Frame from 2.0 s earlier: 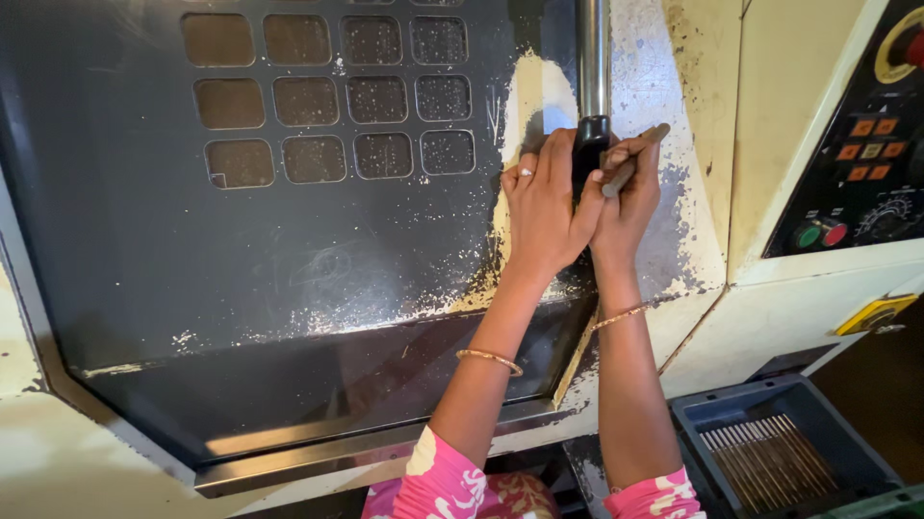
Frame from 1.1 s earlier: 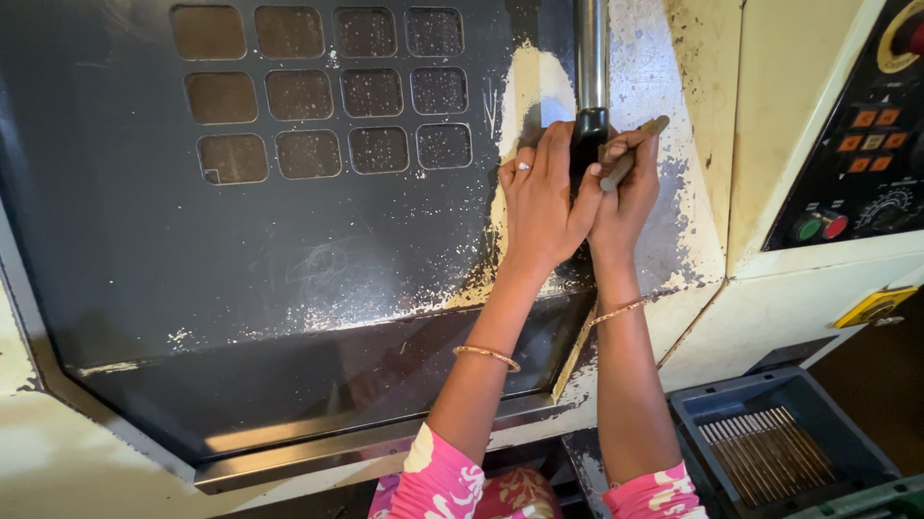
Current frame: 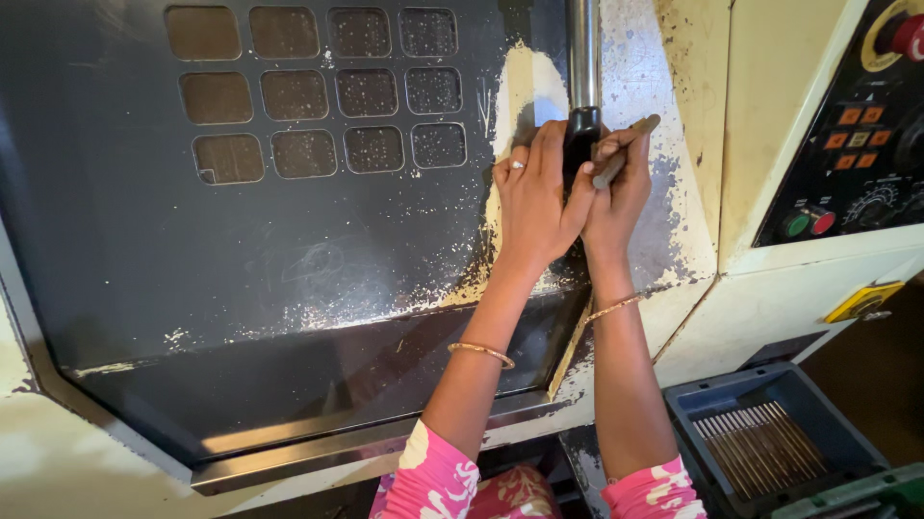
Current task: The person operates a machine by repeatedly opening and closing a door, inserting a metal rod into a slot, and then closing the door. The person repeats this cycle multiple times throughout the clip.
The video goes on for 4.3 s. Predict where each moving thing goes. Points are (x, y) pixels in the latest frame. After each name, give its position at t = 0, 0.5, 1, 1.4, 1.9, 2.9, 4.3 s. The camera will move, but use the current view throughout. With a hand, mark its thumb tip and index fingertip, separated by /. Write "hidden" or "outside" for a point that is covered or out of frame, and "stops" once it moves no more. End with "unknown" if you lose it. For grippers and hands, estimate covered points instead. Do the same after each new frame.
left hand: (588, 170)/(563, 127) (590, 168)/(564, 121) (589, 167)/(565, 119) (590, 167)/(564, 119) (575, 169)/(570, 123) (552, 177)/(565, 122) (552, 183)/(560, 120)
right hand: (588, 159)/(604, 146) (591, 163)/(606, 146) (594, 160)/(608, 146) (594, 159)/(608, 145) (613, 152)/(614, 147) stops

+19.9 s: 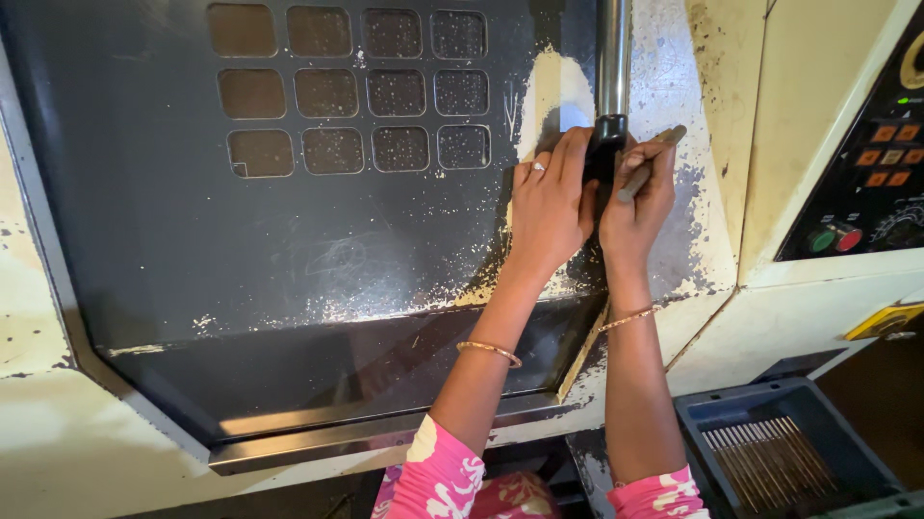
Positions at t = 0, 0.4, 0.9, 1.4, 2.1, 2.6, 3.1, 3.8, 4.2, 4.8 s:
left hand: (589, 185)/(582, 128) (590, 184)/(584, 128) (588, 185)/(579, 128) (588, 185)/(578, 130) (586, 186)/(576, 129) (584, 186)/(578, 129) (573, 172)/(581, 129) (578, 174)/(582, 130) (584, 178)/(585, 130) (591, 173)/(584, 128)

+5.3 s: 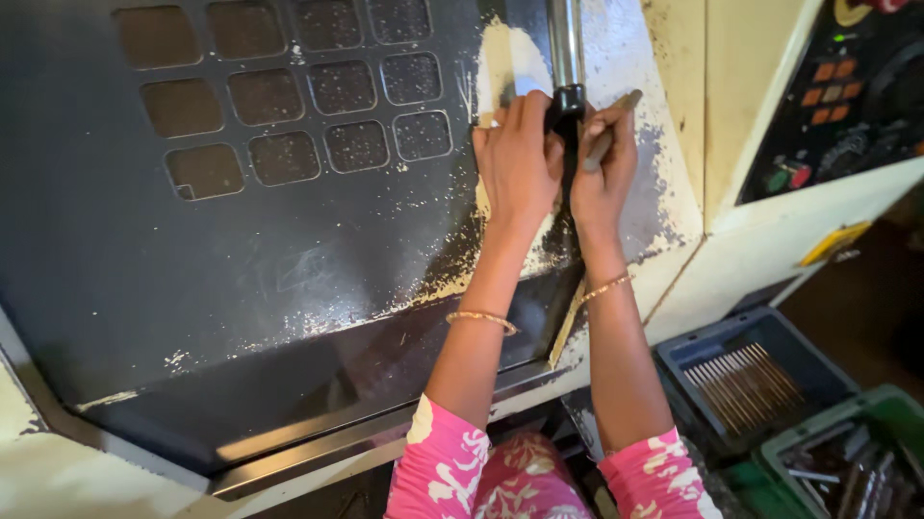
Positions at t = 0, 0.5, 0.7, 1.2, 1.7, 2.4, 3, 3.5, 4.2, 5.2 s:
dark sliding machine door with handle: (322, 213) (276, 215) (208, 235) (189, 237) (179, 193) (141, 163) (148, 162) (141, 165) (146, 170) (154, 172)
dull gray metal rod: (612, 130) (602, 138) (545, 160) (430, 238) (376, 198) (327, 173) (352, 124) (309, 125) (311, 122) (293, 122)
shiny machined metal rod: hidden hidden hidden hidden (307, 120) (307, 120) (322, 114) (329, 142) (339, 148) (319, 174)
left hand: (550, 143)/(545, 112) (532, 148)/(525, 118) (459, 163)/(448, 132) (238, 193)/(207, 158) (191, 190)/(140, 148) (191, 180)/(149, 142) (194, 180)/(154, 138) (190, 185)/(148, 148) (176, 178)/(132, 144) (169, 183)/(135, 148)
right hand: (590, 126)/(593, 128) (582, 129)/(576, 120) (526, 149)/(525, 105) (421, 248)/(414, 241) (375, 196)/(368, 184) (317, 194)/(336, 158) (340, 103)/(332, 109) (347, 110)/(334, 114) (326, 131)/(343, 113) (293, 150)/(304, 113)

